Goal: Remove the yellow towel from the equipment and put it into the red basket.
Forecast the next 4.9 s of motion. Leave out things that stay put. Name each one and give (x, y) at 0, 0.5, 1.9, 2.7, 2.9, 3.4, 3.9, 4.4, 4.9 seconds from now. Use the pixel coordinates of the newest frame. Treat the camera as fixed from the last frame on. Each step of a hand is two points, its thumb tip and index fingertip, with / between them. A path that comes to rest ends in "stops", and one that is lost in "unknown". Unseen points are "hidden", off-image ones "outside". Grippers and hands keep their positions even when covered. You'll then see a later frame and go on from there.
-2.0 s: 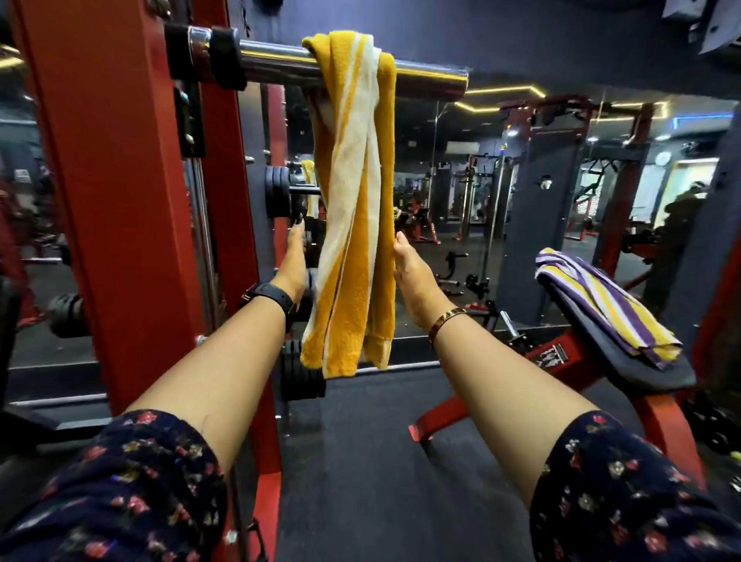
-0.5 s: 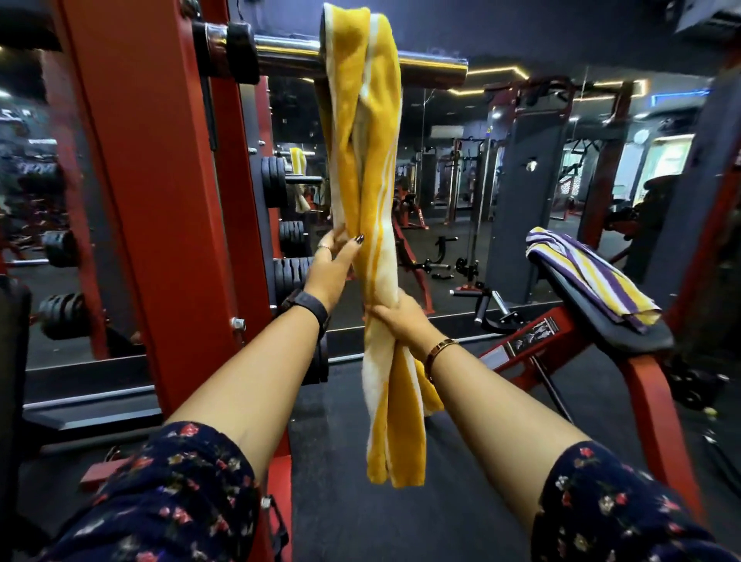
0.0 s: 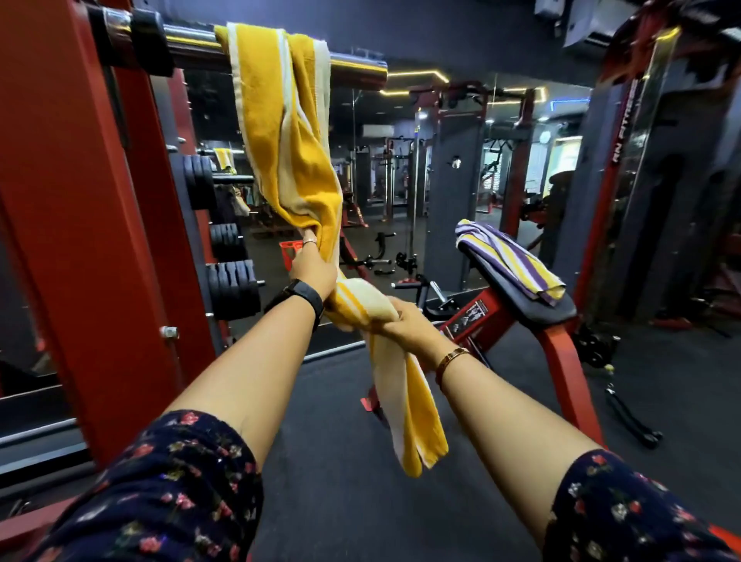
yellow and white striped towel: (318, 226) (381, 209) (496, 282) (478, 262) (476, 256) (462, 256) (458, 249) (480, 240) (503, 245)
purple, yellow and white striped towel: (509, 260) (509, 260) (509, 260) (509, 260) (509, 260) (509, 260) (484, 245) (504, 230) (531, 239)
left hand: (323, 262)/(303, 227) (404, 251)/(404, 258) (505, 215)/(496, 214) (482, 219)/(473, 219) (470, 215)/(459, 216) (456, 225)/(449, 223) (458, 217)/(451, 214) (486, 199)/(484, 206) (516, 202)/(515, 210)
right hand: (365, 331)/(365, 308) (438, 264)/(442, 251) (492, 220)/(492, 217) (480, 220)/(479, 218) (478, 223)/(475, 219) (467, 233)/(481, 220) (479, 222)/(483, 223) (493, 205)/(500, 198) (518, 214)/(530, 204)

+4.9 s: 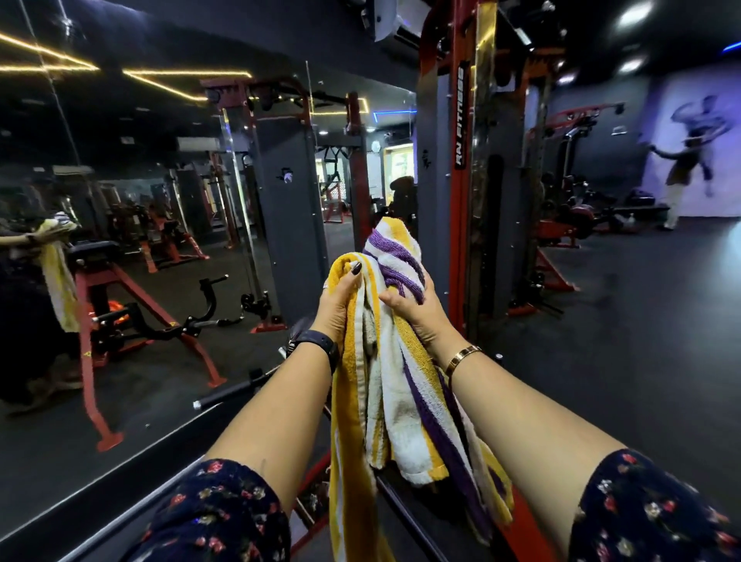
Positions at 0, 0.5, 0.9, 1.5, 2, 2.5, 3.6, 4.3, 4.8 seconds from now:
yellow and white striped towel: (361, 377) (529, 538) outside hidden hidden hidden hidden hidden hidden
purple, yellow and white striped towel: (419, 353) (581, 437) outside hidden hidden hidden hidden hidden hidden
left hand: (368, 270)/(370, 277) (536, 319)/(539, 320) outside unknown
right hand: (379, 300)/(397, 266) (551, 370)/(594, 326) outside unknown

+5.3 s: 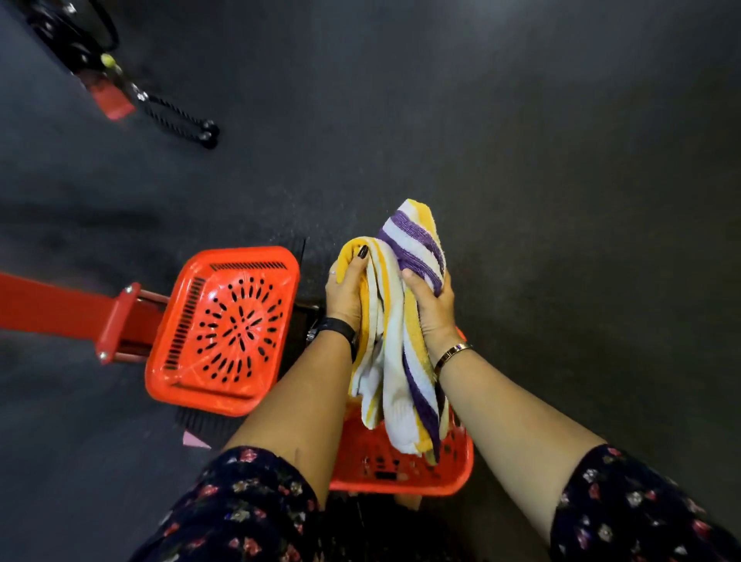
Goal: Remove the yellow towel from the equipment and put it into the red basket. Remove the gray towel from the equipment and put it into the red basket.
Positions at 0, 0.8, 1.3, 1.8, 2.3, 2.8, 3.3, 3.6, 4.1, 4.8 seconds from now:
yellow and white striped towel: (376, 324) (378, 401) (375, 390) (388, 402) (388, 402) hidden hidden hidden hidden hidden
purple, yellow and white striped towel: (419, 324) (404, 379) (391, 375) (409, 386) (409, 386) hidden hidden hidden hidden hidden
left hand: (369, 251)/(365, 260) (369, 351)/(365, 354) (369, 350)/(366, 355) (381, 298)/(376, 299) (482, 14)/(451, 41) unknown
right hand: (400, 272)/(419, 258) (390, 360)/(400, 350) (383, 353)/(395, 347) (430, 300)/(431, 286) (640, 86)/(633, 59) outside unknown

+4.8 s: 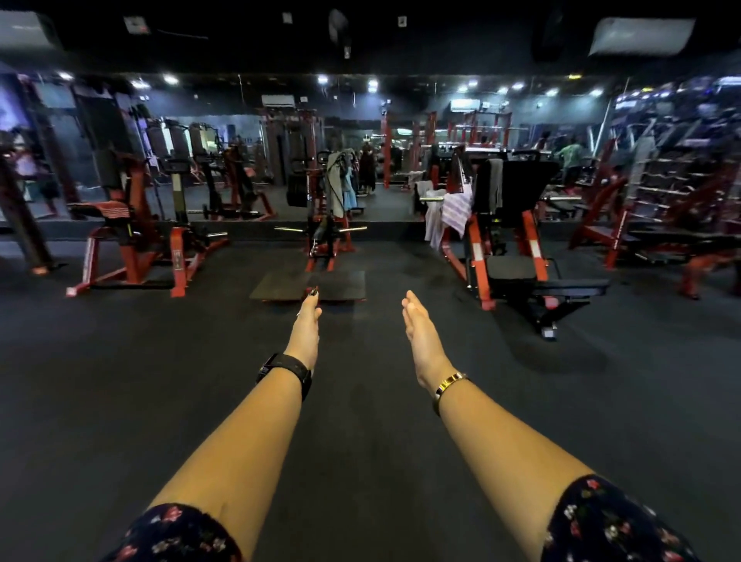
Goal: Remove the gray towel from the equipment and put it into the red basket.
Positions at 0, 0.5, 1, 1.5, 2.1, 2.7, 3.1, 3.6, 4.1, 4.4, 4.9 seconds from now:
left hand: (315, 294)/(314, 298) (365, 268)/(359, 275) (353, 225)/(352, 233) (352, 202)/(352, 208) (363, 185)/(362, 191) (364, 175)/(364, 179) (372, 169)/(371, 173) (375, 167)/(375, 170) (367, 163)/(366, 167) (361, 160)/(358, 163) (350, 157)/(349, 158)
right hand: (408, 306)/(407, 293) (439, 279)/(435, 270) (410, 236)/(412, 231) (393, 213)/(394, 212) (392, 193)/(392, 192) (389, 178)/(389, 178) (394, 174)/(394, 173) (393, 171)/(393, 171) (383, 166)/(381, 166) (373, 163)/(370, 164) (359, 158)/(356, 158)

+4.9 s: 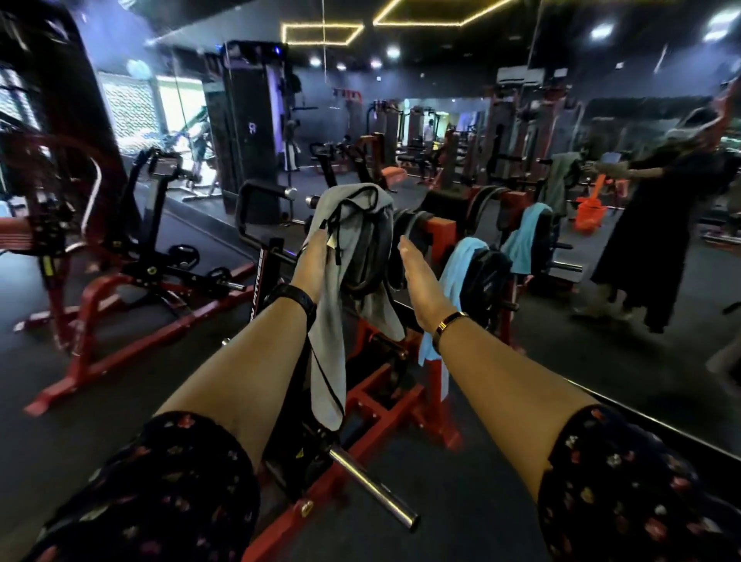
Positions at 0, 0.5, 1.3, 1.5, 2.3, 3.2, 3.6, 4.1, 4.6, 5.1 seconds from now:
gray towel with black trim: (338, 278) (338, 278) (340, 272) (347, 260) (401, 245) (481, 269) (460, 270) (479, 286) (479, 294) (477, 298)
light blue towel: (452, 290) (452, 290) (452, 290) (452, 290) (452, 290) (452, 290) (452, 290) (452, 290) (445, 281) (437, 273)
left hand: (330, 230)/(346, 232) (340, 177)/(346, 195) (349, 204)/(349, 189) (361, 180)/(360, 187) (482, 192)/(489, 195) (488, 186)/(492, 184) (464, 174)/(474, 187) (493, 224)/(489, 234) (466, 227)/(468, 236) (465, 228)/(459, 233)
right hand: (402, 244)/(401, 234) (383, 178)/(385, 179) (379, 192)/(371, 198) (385, 190)/(377, 190) (496, 181)/(484, 189) (504, 183)/(504, 180) (470, 185)/(467, 184) (510, 205)/(504, 206) (473, 225)/(469, 232) (472, 235)/(470, 240)

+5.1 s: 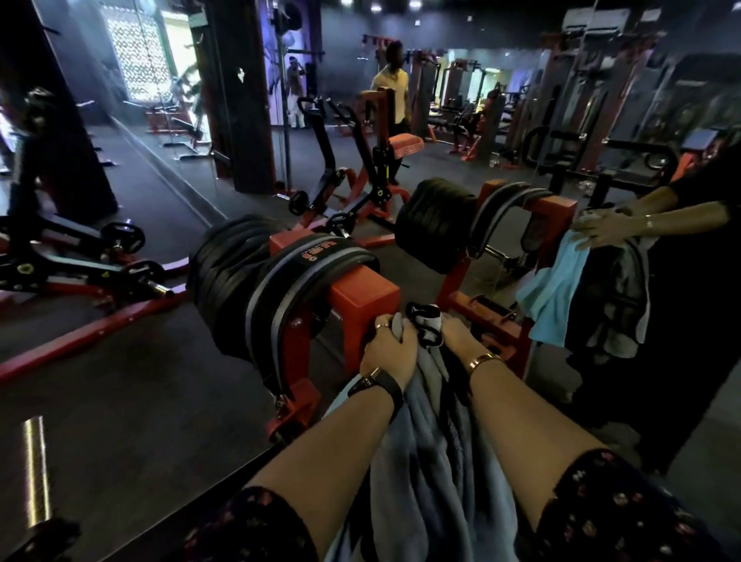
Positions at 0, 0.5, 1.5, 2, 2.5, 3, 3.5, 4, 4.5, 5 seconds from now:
gray towel with black trim: (434, 440) (462, 449) outside hidden hidden hidden hidden hidden hidden hidden
light blue towel: (344, 400) (339, 434) outside hidden hidden hidden hidden hidden hidden hidden
left hand: (407, 320)/(398, 322) (407, 308)/(406, 308) unknown
right hand: (436, 318)/(436, 322) (441, 300)/(430, 294) unknown

